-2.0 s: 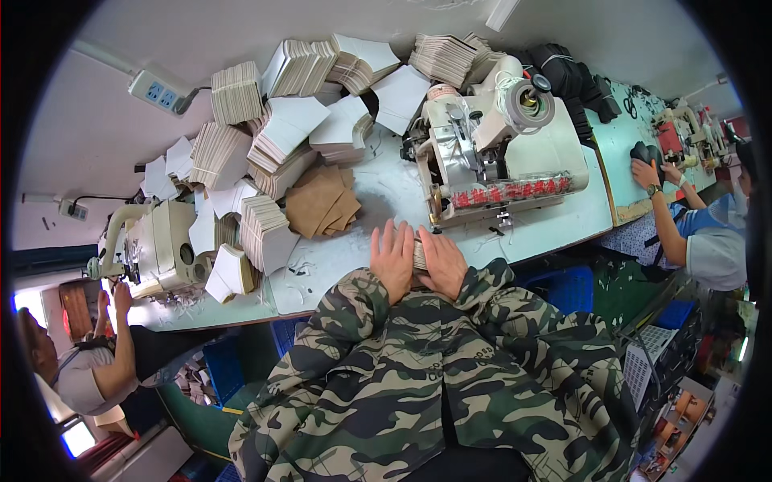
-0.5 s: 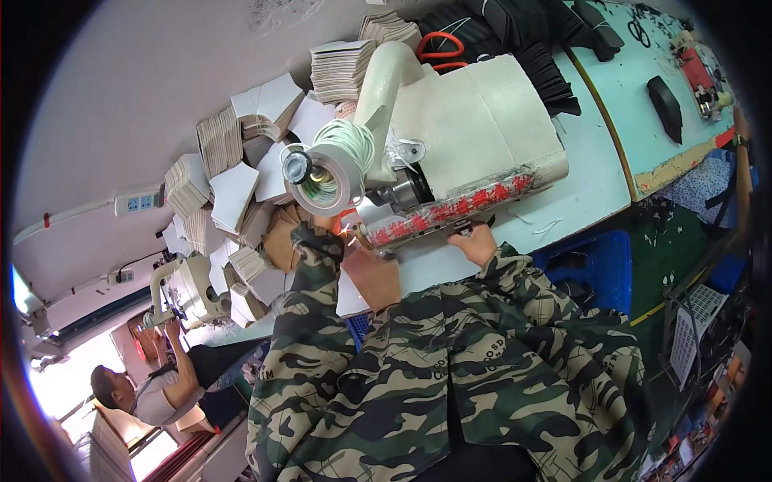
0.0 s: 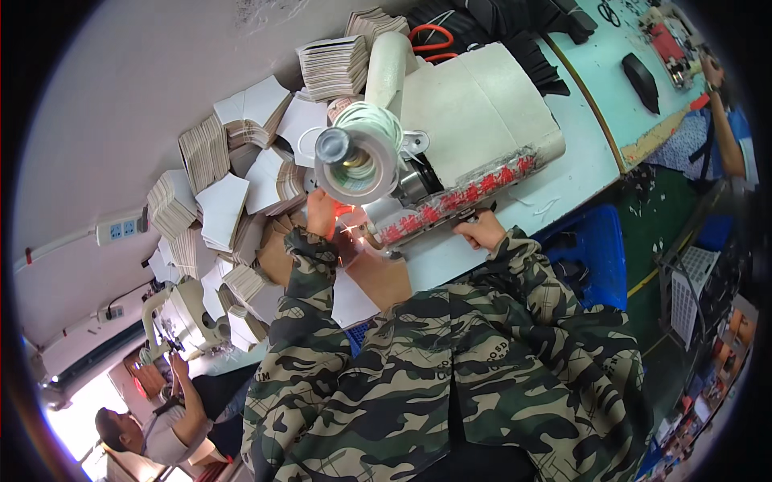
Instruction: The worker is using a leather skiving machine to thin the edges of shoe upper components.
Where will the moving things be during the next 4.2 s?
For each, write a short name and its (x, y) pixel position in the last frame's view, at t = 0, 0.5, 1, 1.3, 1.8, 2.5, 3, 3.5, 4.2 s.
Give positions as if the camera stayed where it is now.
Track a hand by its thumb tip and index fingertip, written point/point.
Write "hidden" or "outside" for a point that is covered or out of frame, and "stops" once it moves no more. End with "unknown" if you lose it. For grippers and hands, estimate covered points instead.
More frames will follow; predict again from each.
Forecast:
stack of brown leather pieces: (381, 278) (381, 278) (381, 278) (381, 278) (381, 278) (381, 278) (389, 276) (375, 285) (410, 280)
left hand: (336, 185)/(341, 177) (369, 270)/(356, 257) (387, 272)/(382, 285) (390, 242)/(422, 237) (412, 242)/(427, 237) (405, 283)/(396, 263) (376, 272)/(356, 252) (347, 266)/(350, 257) (388, 220)/(392, 220)
right hand: (455, 228)/(462, 232) (453, 221)/(459, 221) (421, 285)/(421, 272) (413, 282)/(411, 264) (413, 338)/(406, 335) (415, 291)/(413, 283) (417, 268)/(418, 243) (405, 293)/(395, 251) (436, 253)/(428, 238)

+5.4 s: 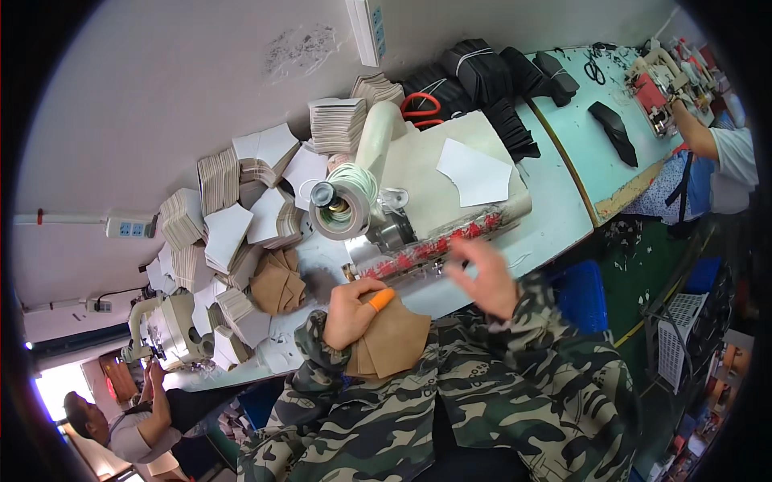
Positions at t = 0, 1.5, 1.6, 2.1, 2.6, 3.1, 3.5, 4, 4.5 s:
stack of brown leather pieces: (391, 340) (362, 311) (364, 320) (368, 309) (384, 343) (382, 328) (375, 310) (378, 302) (389, 340)
white-backed brown leather piece: hidden (388, 288) (395, 297) (394, 284) (478, 167) (478, 167) (478, 167) hidden hidden
white-backed brown leather piece: hidden hidden hidden hidden hidden hidden (401, 280) (475, 163) hidden
left hand: (386, 295)/(385, 291) (366, 252)/(364, 256) (371, 267)/(372, 260) (373, 251)/(367, 254) (393, 297)/(390, 288) (375, 290)/(368, 286) (371, 253)/(371, 262) (360, 256)/(359, 257) (390, 297)/(391, 294)
right hand: (450, 271)/(452, 245) (424, 285)/(415, 282) (419, 295)/(411, 291) (416, 280)/(408, 274) (448, 265)/(450, 247) (413, 312)/(407, 309) (421, 273)/(415, 271) (440, 273)/(439, 259) (441, 270)/(445, 237)

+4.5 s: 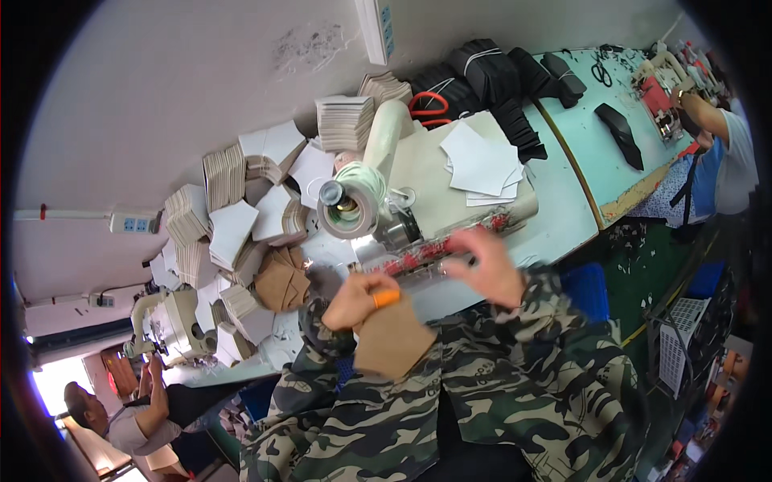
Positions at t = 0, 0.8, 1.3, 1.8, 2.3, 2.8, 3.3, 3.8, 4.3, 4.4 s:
stack of brown leather pieces: (393, 340) (386, 299) (412, 330) (393, 312) (395, 291) (394, 282) hidden hidden hidden hidden
stack of brown leather pieces: hidden (360, 321) (360, 321) (360, 321) (360, 321) (360, 321) (360, 321) (378, 324) (383, 315) (387, 313)
left hand: (395, 297)/(396, 293) (375, 249)/(372, 255) (403, 298)/(405, 285) (362, 281)/(369, 280) (376, 251)/(373, 255) (367, 258)/(368, 259) (359, 247)/(359, 250) (369, 320)/(354, 304) (349, 282)/(364, 278) (362, 273)/(375, 271)
right hand: (446, 270)/(451, 238) (424, 278)/(420, 275) (398, 221)/(403, 170) (422, 251)/(422, 236) (435, 272)/(428, 270) (424, 289)/(421, 289) (495, 214)/(494, 188) (471, 189)/(491, 134) (404, 319)/(395, 300) (408, 313)/(399, 301)

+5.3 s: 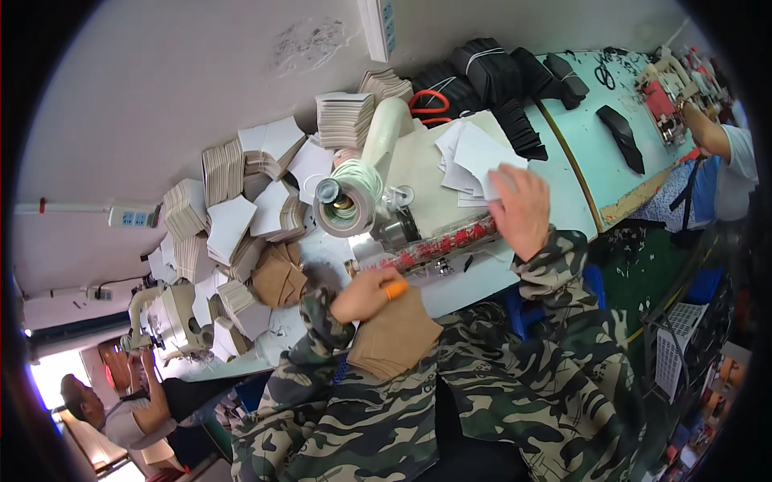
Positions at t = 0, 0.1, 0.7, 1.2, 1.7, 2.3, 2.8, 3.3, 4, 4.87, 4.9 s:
stack of brown leather pieces: (393, 334) (393, 333) (381, 298) (382, 299) (386, 298) (394, 338) (380, 307) (399, 329) (377, 304) (387, 292) (391, 291)
left hand: (395, 280)/(390, 286) (401, 289)/(397, 292) (378, 246)/(375, 248) (371, 249)/(369, 251) (373, 243)/(367, 248) (397, 288)/(394, 288) (370, 257)/(365, 259) (401, 282)/(400, 279) (363, 256)/(360, 262) (376, 239)/(374, 241) (377, 238)/(375, 239)
right hand: (497, 193)/(498, 173) (469, 235)/(474, 214) (428, 267)/(423, 265) (433, 275)/(431, 270) (446, 266)/(442, 268) (506, 193)/(506, 167) (417, 269)/(415, 263) (481, 219)/(486, 197) (421, 278)/(419, 275) (432, 278)/(423, 278) (434, 275)/(423, 274)

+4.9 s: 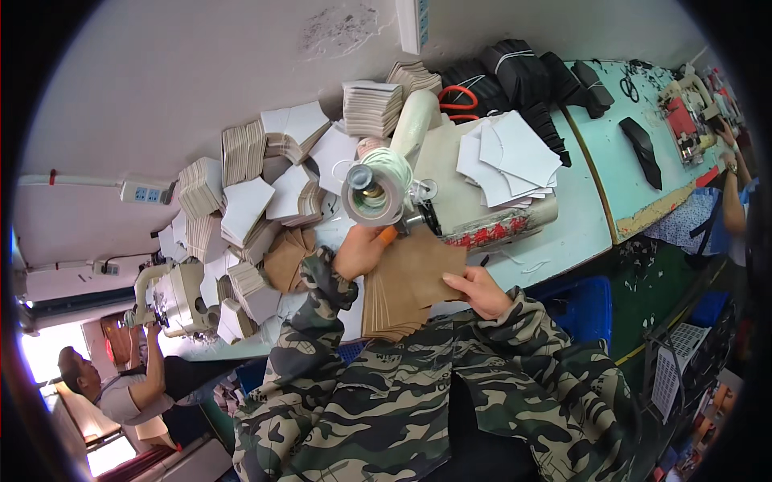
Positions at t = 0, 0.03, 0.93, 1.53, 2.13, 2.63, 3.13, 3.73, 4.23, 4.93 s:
stack of brown leather pieces: (402, 286) (405, 285) (412, 301) (393, 288) (409, 325) (398, 297) (390, 317) (396, 307) (387, 312) (408, 280)
left hand: (393, 232)/(391, 233) (395, 231)/(393, 232) (397, 257)/(401, 259) (394, 237)/(393, 242) (407, 279)/(406, 280) (383, 253)/(384, 259) (401, 261)/(396, 266) (390, 260)/(390, 265) (394, 256)/(393, 265) (396, 233)/(390, 236)
right hand: (447, 275)/(438, 274) (449, 272)/(438, 271) (446, 259)/(445, 259) (452, 272)/(445, 269) (454, 272)/(450, 272) (435, 273)/(437, 269) (501, 225)/(501, 202) (441, 276)/(442, 277) (495, 228)/(497, 205) (450, 268)/(446, 261)

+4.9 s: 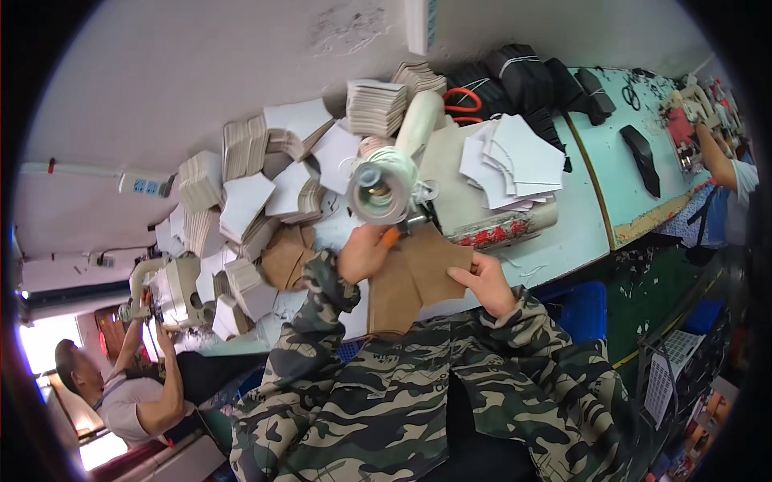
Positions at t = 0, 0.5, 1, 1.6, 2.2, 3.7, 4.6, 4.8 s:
stack of brown leather pieces: (408, 280) (409, 302) (403, 283) (420, 286) (411, 277) (431, 292) (394, 259) (403, 272)
left hand: (397, 232)/(391, 236) (400, 258)/(404, 257) (385, 248)/(379, 250) (400, 256)/(398, 249) (386, 248)/(381, 254) (423, 309)/(414, 294) (403, 275)/(395, 253) (416, 285)/(404, 262)
right hand: (450, 269)/(446, 262) (433, 304)/(429, 292) (436, 265)/(436, 262) (471, 251)/(475, 228) (436, 270)/(437, 274) outside (511, 465)/(444, 413) (438, 291)/(432, 275)

